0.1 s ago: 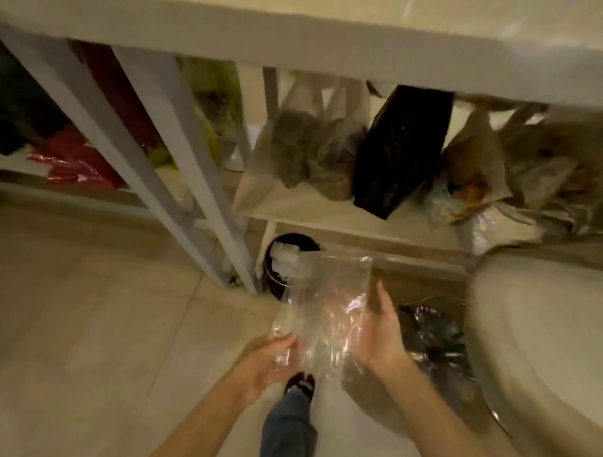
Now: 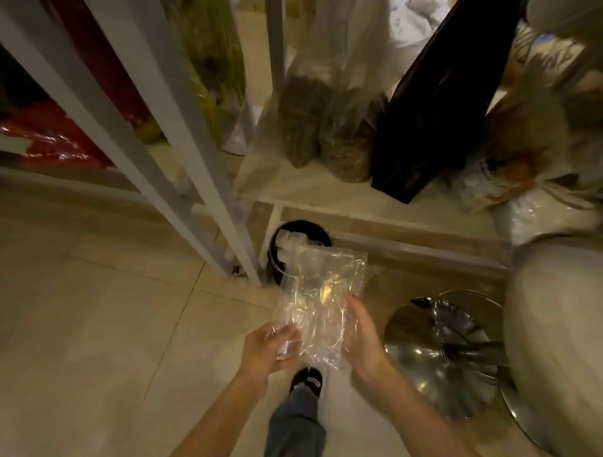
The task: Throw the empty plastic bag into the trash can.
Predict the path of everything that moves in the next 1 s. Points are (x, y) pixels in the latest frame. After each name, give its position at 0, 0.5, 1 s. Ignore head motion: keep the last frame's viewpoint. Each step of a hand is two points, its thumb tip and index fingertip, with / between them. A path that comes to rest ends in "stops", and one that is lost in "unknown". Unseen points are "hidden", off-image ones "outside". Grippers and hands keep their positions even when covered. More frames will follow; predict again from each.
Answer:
clear empty plastic bag: (320, 303) (299, 266) (300, 267)
left hand: (299, 329)/(298, 334) (289, 280)/(287, 281) (290, 278)/(281, 272)
right hand: (339, 293)/(331, 297) (307, 276)/(317, 268) (315, 272)/(321, 266)

